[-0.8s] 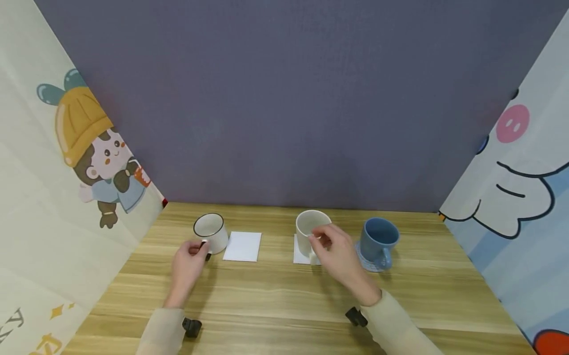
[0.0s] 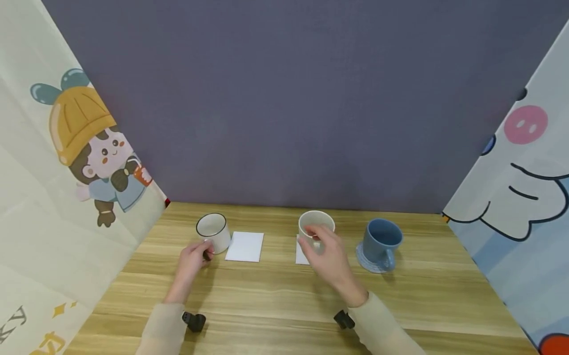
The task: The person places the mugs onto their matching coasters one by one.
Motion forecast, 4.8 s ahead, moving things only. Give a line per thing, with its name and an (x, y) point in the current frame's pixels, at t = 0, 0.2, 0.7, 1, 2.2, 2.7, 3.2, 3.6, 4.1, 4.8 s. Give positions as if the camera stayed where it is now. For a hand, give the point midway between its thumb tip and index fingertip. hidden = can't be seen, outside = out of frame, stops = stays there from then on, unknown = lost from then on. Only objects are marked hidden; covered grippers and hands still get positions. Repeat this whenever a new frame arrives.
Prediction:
right hand: (303, 237) (296, 239) (282, 240) (276, 239) (259, 236) (256, 238) (256, 242) (256, 246) stops

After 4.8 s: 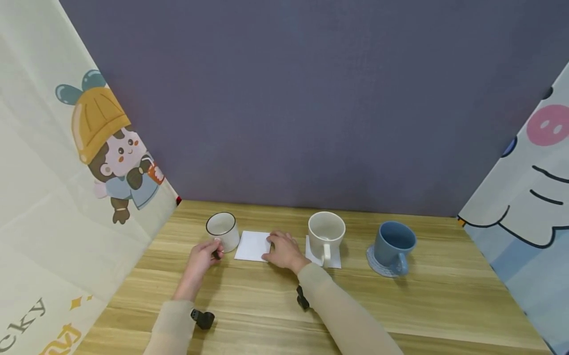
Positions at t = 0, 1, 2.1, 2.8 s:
white enamel mug with black rim: (222, 232) (228, 228) (244, 228) (250, 233)
left hand: (221, 245) (224, 243) (241, 245) (247, 249)

